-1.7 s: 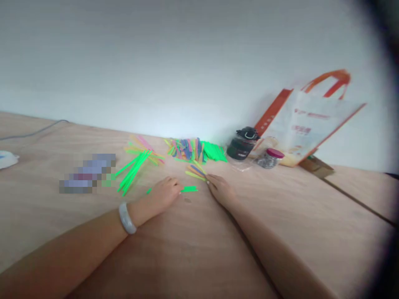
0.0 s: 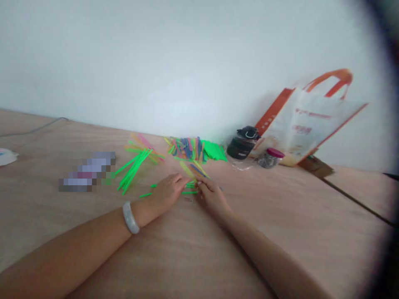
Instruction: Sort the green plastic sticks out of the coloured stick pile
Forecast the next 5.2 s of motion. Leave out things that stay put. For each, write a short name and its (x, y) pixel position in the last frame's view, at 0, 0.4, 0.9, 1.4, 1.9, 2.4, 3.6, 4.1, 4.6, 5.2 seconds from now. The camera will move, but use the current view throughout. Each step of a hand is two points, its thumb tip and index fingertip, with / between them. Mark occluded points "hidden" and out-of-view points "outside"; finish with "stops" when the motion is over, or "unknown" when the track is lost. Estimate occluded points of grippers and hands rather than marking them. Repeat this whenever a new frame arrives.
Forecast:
yellow plastic propeller blade: (189, 172) (189, 173) (188, 171) (154, 143) (154, 148) (160, 150) stops
orange plastic propeller blade: hidden hidden hidden hidden hidden hidden (191, 172) (189, 174) (189, 172) (151, 146)
green plastic stick: (163, 189) (163, 190) (167, 191) (134, 163) hidden hidden hidden hidden hidden hidden
green plastic stick: (183, 194) (183, 194) (183, 194) (183, 194) (183, 194) (180, 197) (175, 187) (174, 189) hidden hidden
left hand: (185, 186)/(190, 183) (181, 185)/(187, 183) (182, 188)/(188, 184) (147, 153)/(154, 148) (150, 157)/(154, 152) (187, 199)/(186, 196) (181, 186)/(192, 181) (181, 188)/(187, 185) (182, 187)/(192, 179) (147, 152)/(153, 149)
right hand: (199, 182)/(191, 179) (194, 184)/(186, 181) (194, 182)/(188, 175) (194, 181)/(189, 177) (203, 178)/(199, 174) (207, 180)/(206, 181) (198, 180)/(191, 182) (196, 186)/(188, 179) (197, 181)/(190, 175) (199, 179)/(194, 175)

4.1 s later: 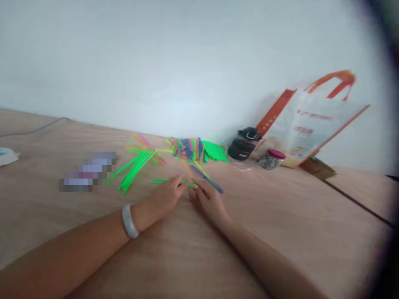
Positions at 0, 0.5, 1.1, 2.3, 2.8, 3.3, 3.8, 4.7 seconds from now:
orange plastic propeller blade: (190, 174) (190, 172) (151, 146) (174, 166) stops
blue plastic propeller blade: (207, 179) (207, 179) (207, 179) (207, 179) (197, 169) (193, 176) (187, 176) (180, 169)
green plastic stick: (175, 189) hidden hidden (157, 181) stops
green plastic stick: (174, 186) (174, 186) (174, 186) (174, 186) (190, 183) (189, 187) (181, 187) (169, 188)
left hand: (181, 189)/(187, 186) (183, 188)/(193, 180) (148, 153)/(154, 149) (183, 188)/(180, 187) (186, 187)/(192, 184) (183, 187)/(191, 185) (185, 191)/(189, 188) (147, 190)/(148, 176)
right hand: (196, 187)/(189, 180) (197, 182)/(191, 176) (200, 180)/(195, 176) (210, 180)/(209, 180) (205, 180)/(199, 182) (198, 183)/(192, 183) (196, 186)/(189, 183) (187, 180)/(183, 175)

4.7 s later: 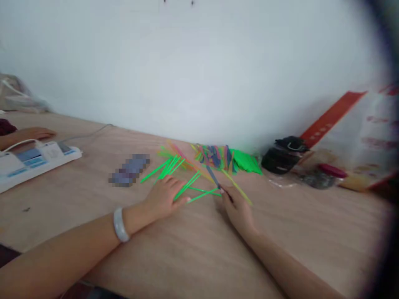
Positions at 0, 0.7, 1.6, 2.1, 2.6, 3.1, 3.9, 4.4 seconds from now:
blue plastic propeller blade: (214, 179) (196, 167) stops
yellow plastic propeller blade: (237, 187) (232, 179) (234, 177) (236, 175) (238, 176) (225, 178) (221, 181) (210, 169)
green plastic stick: (203, 196) (178, 176) (181, 184) (181, 184) (181, 184) (181, 184) (181, 184) hidden
green plastic stick: (203, 191) (203, 191) (206, 191) (210, 194) (212, 194) (204, 197) (201, 198) (186, 184)
left hand: (185, 196)/(184, 183) (183, 177)/(187, 170) (225, 200)/(222, 200) (221, 197)/(222, 197) (231, 192)/(235, 190) (223, 191)/(228, 191) (218, 191)/(223, 193) (202, 179)/(208, 176)
right hand: (222, 191)/(217, 185) (240, 190)/(238, 188) (245, 189)/(243, 188) (246, 189)/(240, 181) (246, 187)/(239, 183) (232, 191)/(225, 190) (229, 197)/(220, 193) (228, 191)/(223, 183)

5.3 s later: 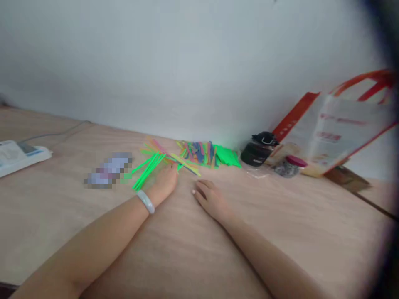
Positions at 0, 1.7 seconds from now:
left hand: (176, 172)/(177, 168) (157, 164)/(156, 162)
right hand: (195, 191)/(193, 184) (167, 170)/(165, 165)

